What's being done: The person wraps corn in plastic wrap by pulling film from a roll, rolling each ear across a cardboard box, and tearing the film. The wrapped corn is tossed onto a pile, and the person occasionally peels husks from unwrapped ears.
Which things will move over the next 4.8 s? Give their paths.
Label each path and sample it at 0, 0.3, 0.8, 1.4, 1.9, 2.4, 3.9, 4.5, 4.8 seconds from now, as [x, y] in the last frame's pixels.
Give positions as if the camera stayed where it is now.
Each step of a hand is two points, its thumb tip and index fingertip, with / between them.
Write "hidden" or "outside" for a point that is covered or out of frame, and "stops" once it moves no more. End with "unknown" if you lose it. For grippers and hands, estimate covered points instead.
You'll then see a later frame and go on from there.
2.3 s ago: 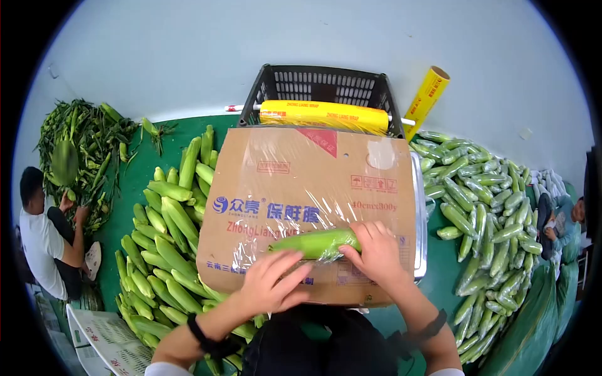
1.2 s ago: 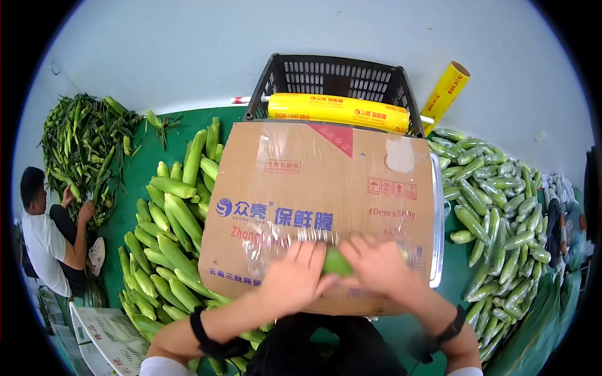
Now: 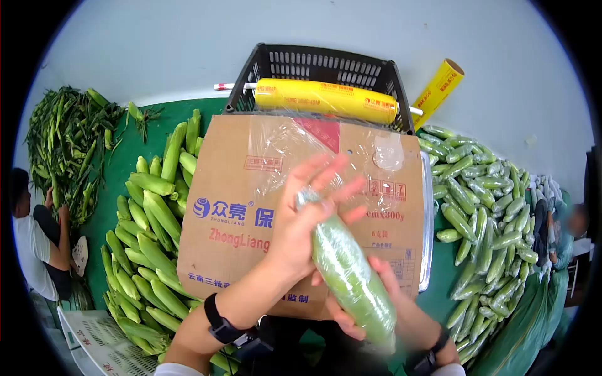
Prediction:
green ear of corn: [350, 274] [299, 242] [379, 301] [484, 254] hidden hidden hidden hidden hidden
green ear of corn: hidden hidden hidden hidden hidden hidden [314, 236] [320, 256] [302, 205]
clear plastic film: [315, 155] [315, 155] [315, 155] [315, 155] [318, 161] [300, 212] [305, 184] [313, 181] [320, 150]
left hand: [333, 206]/[333, 163] [258, 159]/[267, 166] [298, 282]/[305, 305] [314, 270]/[325, 234] [254, 186]/[254, 166] [208, 285]/[204, 281] [255, 271]/[253, 259] [312, 248]/[298, 202] [297, 184]/[311, 145]
right hand: [373, 256]/[321, 286] [344, 258]/[313, 258] [484, 254]/[471, 237] [495, 252]/[481, 246] [396, 209]/[396, 194] [412, 283]/[411, 283] [347, 234]/[359, 218] [331, 254]/[344, 231] [317, 224]/[327, 194]

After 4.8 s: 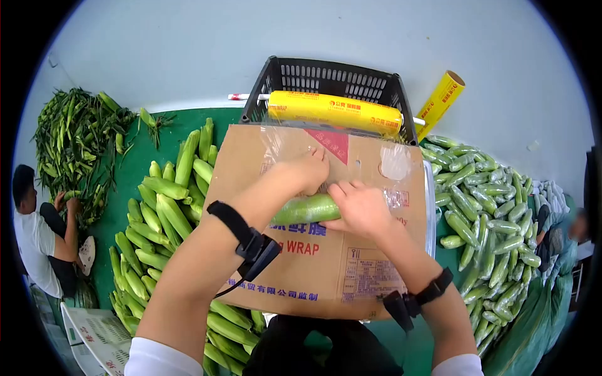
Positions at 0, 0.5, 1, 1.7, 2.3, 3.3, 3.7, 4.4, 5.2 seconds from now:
green ear of corn: [315, 209] [383, 286] [329, 247] [421, 262] [520, 267] hidden hidden hidden hidden
green ear of corn: hidden hidden hidden hidden hidden [170, 279] [179, 269] [340, 280] [347, 263]
clear plastic film: [329, 160] [323, 157] [323, 157] [323, 157] [323, 157] [310, 225] [316, 220] [317, 215] [324, 192]
left hand: [309, 190]/[322, 155] [358, 239]/[369, 199] [291, 185]/[298, 185] [362, 283]/[352, 261] [282, 260]/[288, 239] [224, 298]/[222, 297] [194, 276]/[173, 268] [333, 285]/[359, 259] [330, 253]/[326, 243]
right hand: [328, 226]/[338, 199] [381, 299]/[367, 297] [369, 254]/[337, 258] [466, 233]/[464, 206] [510, 264]/[515, 264] [422, 284]/[422, 285] [392, 300]/[393, 301] [396, 303]/[395, 298] [359, 241]/[369, 240]

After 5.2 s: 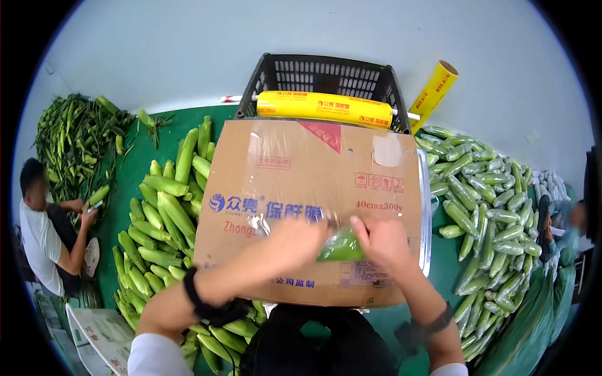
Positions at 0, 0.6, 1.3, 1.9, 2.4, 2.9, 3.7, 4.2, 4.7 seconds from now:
green ear of corn: [337, 246] [299, 223] [344, 212] [409, 236] [496, 224] [517, 243] hidden hidden hidden
clear plastic film: [320, 183] [322, 167] [317, 158] [317, 158] [317, 158] [317, 158] [313, 194] [311, 216] [320, 201]
left hand: [323, 240]/[319, 230] [303, 187]/[311, 151] [325, 163]/[328, 137] [298, 231]/[312, 245] [416, 267]/[410, 226] [271, 236]/[274, 203] unknown
right hand: [352, 228]/[362, 227] [321, 238]/[330, 210] [364, 229]/[306, 254] [426, 230]/[420, 218] [468, 240]/[445, 208] [522, 241]/[520, 238] unknown

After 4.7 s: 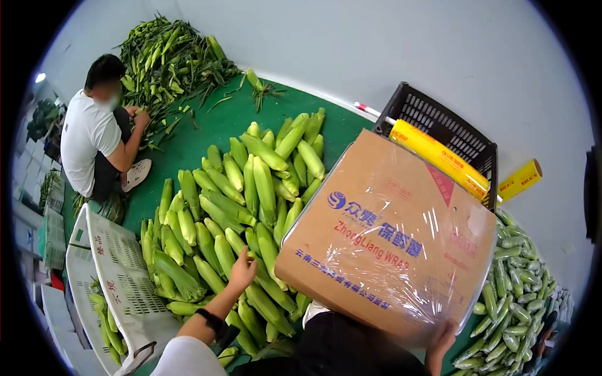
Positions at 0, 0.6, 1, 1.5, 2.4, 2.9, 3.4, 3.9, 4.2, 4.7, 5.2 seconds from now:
green ear of corn: [227, 258] [236, 248] [373, 279] [450, 271] [422, 255] [419, 285] [422, 270] [425, 230] [392, 319] [474, 274] [437, 268]
clear plastic film: [400, 235] [394, 234] [397, 238] [405, 228] [416, 211] [409, 230] [415, 218] [422, 202] [416, 214] [418, 198] [418, 198]
left hand: [258, 262]/[246, 245] [238, 237]/[236, 230] [369, 294]/[377, 256] [415, 288]/[434, 254] [401, 227]/[408, 222] [403, 296]/[410, 257] [424, 266]/[413, 251] [416, 213]/[435, 189] [414, 216]/[430, 192] [478, 247]/[488, 212] [424, 215]/[419, 219]
right hand: [444, 323]/[445, 323] [441, 323]/[443, 322] [440, 322]/[443, 320] [440, 322]/[444, 320] [435, 261]/[445, 257] [432, 280]/[443, 273] [414, 288]/[428, 267] [423, 249]/[438, 230] [405, 327]/[419, 305] [468, 279]/[436, 288] [431, 305]/[442, 284]

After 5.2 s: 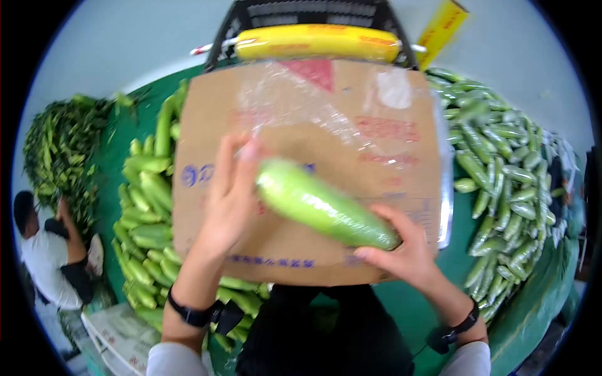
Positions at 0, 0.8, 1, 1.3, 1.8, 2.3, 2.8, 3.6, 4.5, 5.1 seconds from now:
green ear of corn: [322, 207] [428, 224] [432, 227] [422, 208] [521, 195] hidden hidden hidden hidden hidden
green ear of corn with frayed tip: hidden hidden hidden hidden hidden hidden hidden [165, 285] [129, 259] [161, 287]
clear plastic film: [310, 108] [310, 108] [310, 108] [310, 108] [310, 108] [310, 108] [308, 100] [306, 156] [296, 163] [293, 195]
left hand: [245, 144]/[256, 148] [343, 258]/[332, 201] [362, 257]/[341, 199] [389, 238]/[368, 213] [236, 262]/[239, 238] [233, 216]/[227, 182] [235, 121]/[235, 115] [186, 267]/[168, 263] [118, 268]/[130, 251] [142, 269]/[157, 221]
right hand: [357, 254]/[365, 212] [525, 172]/[511, 127] [511, 227]/[489, 154] [408, 274]/[404, 201] [525, 195]/[520, 195] [398, 204]/[400, 164] [392, 146]/[393, 145] [411, 241]/[409, 240] [409, 240]/[407, 239] [418, 279]/[429, 270]

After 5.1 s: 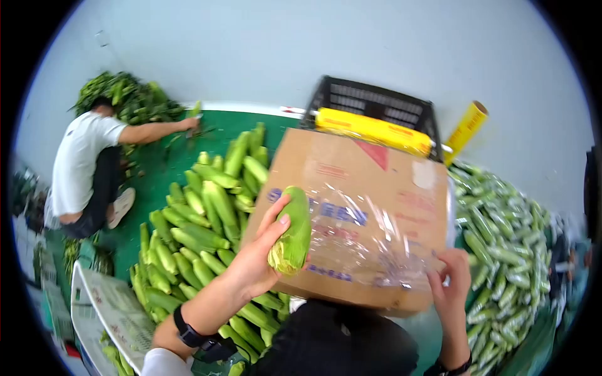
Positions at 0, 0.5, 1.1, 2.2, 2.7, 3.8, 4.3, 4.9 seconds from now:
green ear of corn with frayed tip: [293, 230] [385, 245] [390, 236] [385, 249] [384, 256] [363, 268] [347, 308] [271, 317]
clear plastic film: [362, 216] [374, 195] [374, 195] [374, 195] [374, 195] [374, 195] [374, 195] [329, 230]
left hand: [283, 216]/[288, 200] [379, 225]/[386, 224] [380, 247]/[384, 230] [378, 268]/[388, 256] [377, 292]/[380, 276] [337, 272]/[339, 233] [319, 299]/[299, 264] [266, 323]/[244, 290]
right hand: [426, 273]/[433, 261] [388, 266]/[401, 267] [399, 247]/[402, 260] [413, 275]/[411, 282] [411, 293]/[410, 295] [414, 266]/[392, 244] [390, 331]/[367, 345] [404, 268]/[403, 255]

